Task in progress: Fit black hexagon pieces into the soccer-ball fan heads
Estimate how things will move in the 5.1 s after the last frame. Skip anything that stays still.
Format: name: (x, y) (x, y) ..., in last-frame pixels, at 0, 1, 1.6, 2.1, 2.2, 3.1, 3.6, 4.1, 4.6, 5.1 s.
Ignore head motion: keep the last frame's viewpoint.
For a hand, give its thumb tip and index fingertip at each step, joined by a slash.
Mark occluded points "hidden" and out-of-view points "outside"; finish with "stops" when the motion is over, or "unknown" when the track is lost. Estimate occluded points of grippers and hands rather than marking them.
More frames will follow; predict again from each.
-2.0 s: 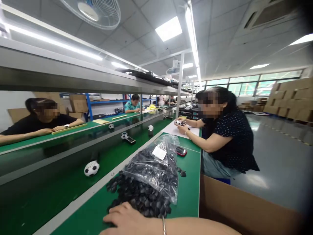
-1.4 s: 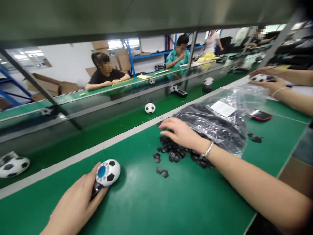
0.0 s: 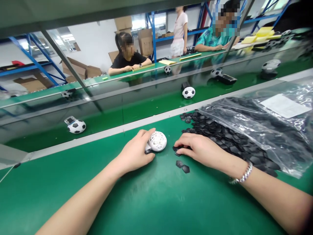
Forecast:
soccer-ball handheld fan: (156, 142) (162, 146) (161, 145) (163, 145) (162, 145) (162, 149) (161, 151) (162, 150) (161, 149) (161, 154)
black hexagon piece: (176, 149) (173, 150) (164, 154) (164, 152) (164, 153) (157, 156) (154, 155) (154, 155) (153, 153) hidden
black hexagon piece: hidden hidden hidden hidden hidden (177, 144) (170, 155) (166, 157) (164, 155) (156, 160)
left hand: (154, 154)/(156, 129) (157, 159)/(160, 132) (168, 158)/(161, 133) (165, 157)/(163, 135) (166, 157)/(163, 135) (148, 153)/(166, 138) (153, 157)/(165, 135) (170, 162)/(166, 137) (166, 164)/(164, 138) (157, 165)/(171, 145)
right hand: (178, 150)/(176, 149) (175, 149)/(172, 150) (170, 152)/(164, 153) (166, 152)/(165, 137) (167, 151)/(167, 135) (178, 145)/(175, 148) (174, 155)/(170, 156) (168, 156)/(168, 148) (174, 157)/(173, 156) (176, 151)/(174, 156)

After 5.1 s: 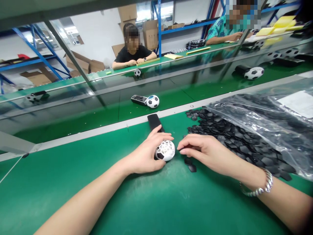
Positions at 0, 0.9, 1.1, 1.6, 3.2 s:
soccer-ball handheld fan: (165, 150) (167, 149) (168, 149) (164, 143) (162, 147)
black hexagon piece: (160, 156) (162, 155) (162, 156) (155, 150) hidden
black hexagon piece: (180, 150) (174, 153) (174, 154) (165, 151) (158, 153)
black hexagon piece: hidden hidden hidden (187, 131) (171, 153)
left hand: (162, 161)/(176, 142) (176, 160)/(177, 144) (174, 159)/(177, 143) (166, 159)/(171, 139) (174, 161)/(173, 140)
right hand: (182, 148)/(179, 153) (174, 152)/(178, 155) (174, 153)/(177, 155) (190, 132)/(187, 132) (175, 150)/(170, 153)

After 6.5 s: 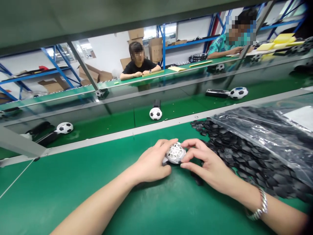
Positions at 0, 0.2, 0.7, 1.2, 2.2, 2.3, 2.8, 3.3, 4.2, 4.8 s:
soccer-ball handheld fan: (175, 153) (175, 153) (176, 152) (177, 152) (174, 154) (174, 154) (171, 154) (172, 156) (174, 164) (171, 159)
black hexagon piece: (181, 163) (179, 161) (178, 161) (177, 160) (168, 162) (167, 161) (163, 159) (164, 161) hidden hidden
black hexagon piece: hidden hidden hidden hidden hidden (191, 148) (179, 159) (178, 163) (168, 168) (163, 162)
left hand: (169, 167)/(180, 140) (180, 168)/(180, 142) (179, 164)/(179, 141) (178, 163)/(179, 141) (159, 158)/(176, 141) (159, 157)/(175, 141) (184, 170)/(176, 142) (183, 171)/(177, 147) (178, 179)/(181, 151) (174, 174)/(180, 149)
right hand: (183, 162)/(185, 166) (182, 160)/(186, 162) (179, 160)/(180, 146) (179, 161)/(178, 146) (193, 149)/(187, 149) (193, 148)/(186, 146) (183, 159)/(179, 161) (179, 161)/(177, 150) (195, 147)/(191, 150) (190, 152)/(185, 154)

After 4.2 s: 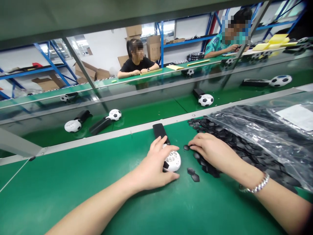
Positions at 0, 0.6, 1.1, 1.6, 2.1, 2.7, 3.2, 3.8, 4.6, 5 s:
soccer-ball handheld fan: (171, 161) (168, 156) (169, 157) (168, 154) (168, 155) (165, 154) (166, 154) (167, 153) (99, 119) (115, 115)
soccer-ball handheld fan: (73, 125) (73, 125) (73, 125) (73, 125) (73, 125) (73, 125) (73, 125) (73, 125) (73, 125) (143, 99)
black hexagon piece: (166, 165) (161, 160) (163, 160) (163, 159) (163, 158) hidden hidden hidden hidden hidden
black hexagon piece: (186, 148) (183, 149) (176, 160) (173, 158) (173, 159) (162, 158) (162, 159) (163, 159) hidden hidden
black hexagon piece: hidden hidden hidden hidden hidden (184, 152) (175, 160) (174, 158) hidden hidden
left hand: (175, 176)/(178, 149) (171, 171)/(177, 147) (182, 172)/(182, 149) (178, 165)/(183, 150) (181, 171)/(178, 148) (170, 168)/(174, 147) (169, 169)/(174, 147) (173, 161)/(174, 148) (124, 117)/(116, 108) (142, 114)/(139, 106)
right hand: (192, 145)/(188, 147) (186, 149)/(182, 151) (178, 158)/(176, 162) (174, 157)/(179, 159) (183, 148)/(180, 144) (185, 153)/(179, 153) (178, 158)/(179, 162) (174, 157)/(179, 159) (205, 137)/(201, 137) (205, 136)/(201, 136)

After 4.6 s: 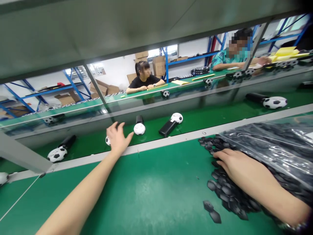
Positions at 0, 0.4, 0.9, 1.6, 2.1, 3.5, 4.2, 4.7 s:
soccer-ball handheld fan: (109, 139) (125, 138) stops
soccer-ball handheld fan: (139, 128) (145, 127) (164, 190) (183, 178) stops
black hexagon piece: hidden hidden hidden (213, 154) (197, 180) (188, 188) stops
left hand: (132, 133)/(124, 124) (150, 132)/(146, 123) (148, 190)/(170, 175) (186, 196)/(177, 160) (184, 196)/(183, 162) (192, 197)/(185, 166) stops
right hand: (221, 160)/(215, 159) (221, 159)/(216, 158) (219, 156)/(223, 162) (221, 160)/(216, 161) (204, 179)/(194, 183) (192, 188)/(186, 170) (195, 189)/(190, 190) (195, 187)/(193, 179)

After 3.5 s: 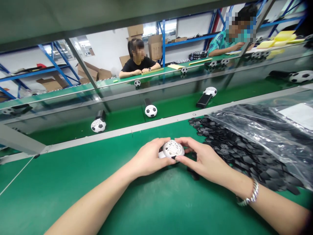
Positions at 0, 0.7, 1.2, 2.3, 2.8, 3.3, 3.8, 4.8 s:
black hexagon piece: (175, 157) (175, 159) (176, 158) (175, 157) (175, 156) (178, 155) (176, 154) (167, 158)
left hand: (177, 163)/(174, 141) (178, 163)/(172, 140) (178, 163)/(172, 142) (180, 161)/(173, 145) (175, 161)/(171, 142) (173, 159)/(169, 140) (179, 159)/(170, 140) (159, 154)/(174, 141)
right hand: (178, 157)/(174, 144) (180, 157)/(176, 158) (180, 156)/(180, 150) (177, 157)/(175, 142) (182, 156)/(173, 153) (184, 154)/(177, 154) (180, 154)/(181, 158) (188, 162)/(187, 166)

